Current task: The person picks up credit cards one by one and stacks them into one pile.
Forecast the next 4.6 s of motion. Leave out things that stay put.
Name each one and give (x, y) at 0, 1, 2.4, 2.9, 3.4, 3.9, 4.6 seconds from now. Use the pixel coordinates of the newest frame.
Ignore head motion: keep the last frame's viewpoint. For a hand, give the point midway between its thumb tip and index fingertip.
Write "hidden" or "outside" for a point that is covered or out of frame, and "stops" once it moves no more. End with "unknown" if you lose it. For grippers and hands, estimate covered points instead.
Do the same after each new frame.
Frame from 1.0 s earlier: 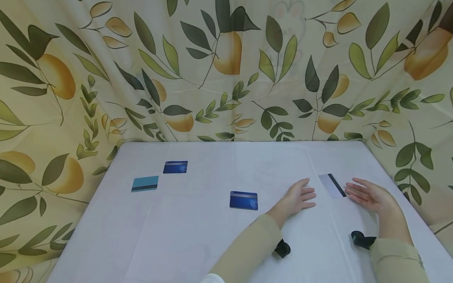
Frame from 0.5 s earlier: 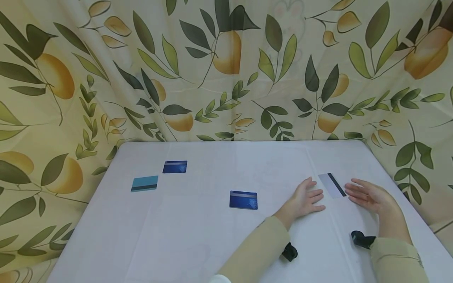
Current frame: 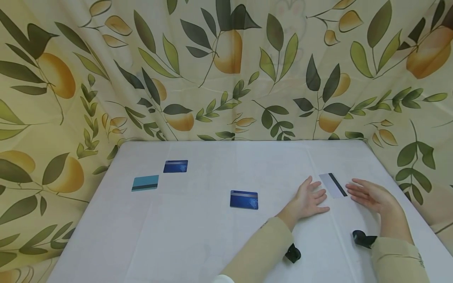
white card with black stripe: (333, 186) (330, 186) (321, 189) (319, 190) (316, 188) (315, 184) (308, 182)
left hand: (324, 179) (324, 178) (325, 189) (323, 193) (319, 192) (316, 189) (311, 186)
right hand: (356, 177) (357, 182) (348, 183) (344, 184) (338, 187) (332, 188) (327, 187)

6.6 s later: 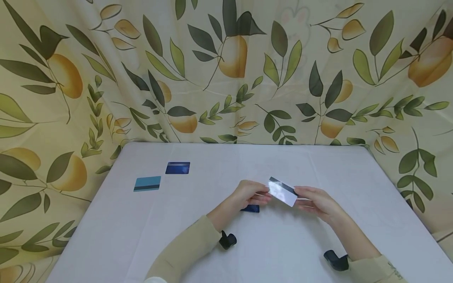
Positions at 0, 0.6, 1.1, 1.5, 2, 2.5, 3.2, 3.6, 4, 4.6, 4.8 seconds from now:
white card with black stripe: (282, 192) (272, 187) (263, 186) (253, 190) (245, 198) (245, 202) stops
left hand: (277, 190) (268, 188) (260, 187) (250, 191) (244, 201) (243, 204) stops
right hand: (300, 189) (291, 189) (282, 189) (272, 193) (266, 199) (265, 203) stops

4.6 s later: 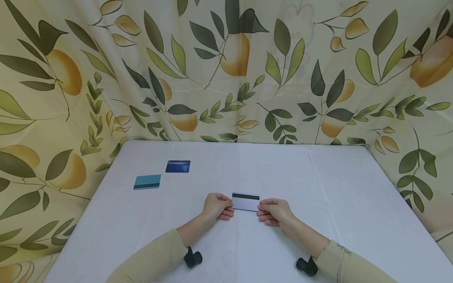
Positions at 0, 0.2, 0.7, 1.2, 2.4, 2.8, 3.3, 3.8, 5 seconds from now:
left hand: (241, 203) (241, 203) (240, 203) (236, 196) (172, 162) (166, 160) (162, 159) (162, 157) (170, 160)
right hand: (267, 205) (267, 205) (267, 204) (267, 199) (232, 170) (223, 167) (214, 163) (211, 162) (208, 164)

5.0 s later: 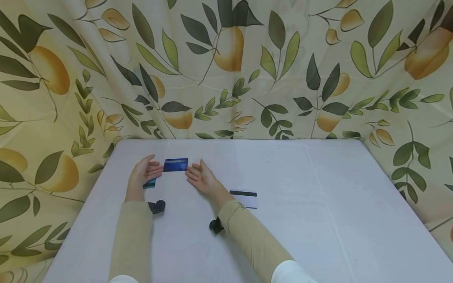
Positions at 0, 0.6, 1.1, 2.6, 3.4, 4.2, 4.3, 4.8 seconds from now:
dark blue card with silver stripe: (176, 164) (175, 165) (176, 165) (179, 165) (185, 163) (197, 166) (199, 167) (209, 172)
left hand: (165, 159) (168, 159) (170, 160) (174, 166) (180, 165) (192, 169) (194, 170) (204, 175)
right hand: (204, 162) (205, 162) (206, 162) (201, 166) (204, 165) (217, 169) (219, 170) (229, 175)

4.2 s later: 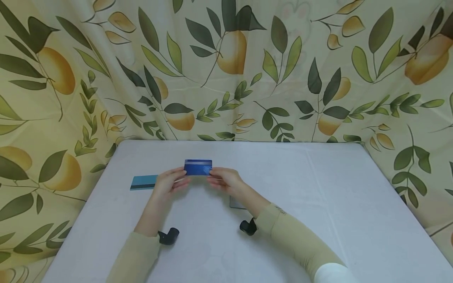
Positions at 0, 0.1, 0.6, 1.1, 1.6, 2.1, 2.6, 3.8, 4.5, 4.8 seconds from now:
dark blue card with silver stripe: (198, 167) (200, 168) (210, 173) (220, 177) (233, 183) (240, 189) (244, 195) (244, 199) stops
left hand: (193, 170) (195, 171) (205, 176) (216, 180) (229, 185) (236, 191) (241, 195) (241, 199) stops
right hand: (219, 171) (221, 172) (230, 176) (242, 180) (254, 187) (261, 192) (265, 197) (266, 202) stops

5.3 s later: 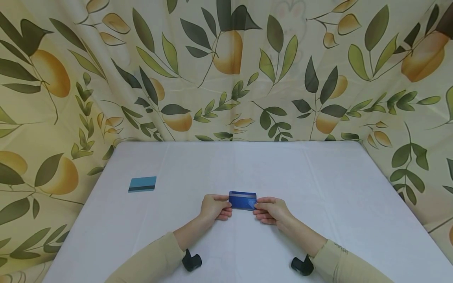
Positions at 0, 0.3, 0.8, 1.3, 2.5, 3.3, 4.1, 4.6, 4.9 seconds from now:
left hand: (239, 201) (239, 201) (238, 201) (231, 195) (157, 174) (133, 175) (128, 173) (131, 175) (133, 175)
right hand: (264, 203) (264, 203) (264, 203) (264, 196) (223, 182) (191, 182) (180, 175) (177, 175) (175, 176)

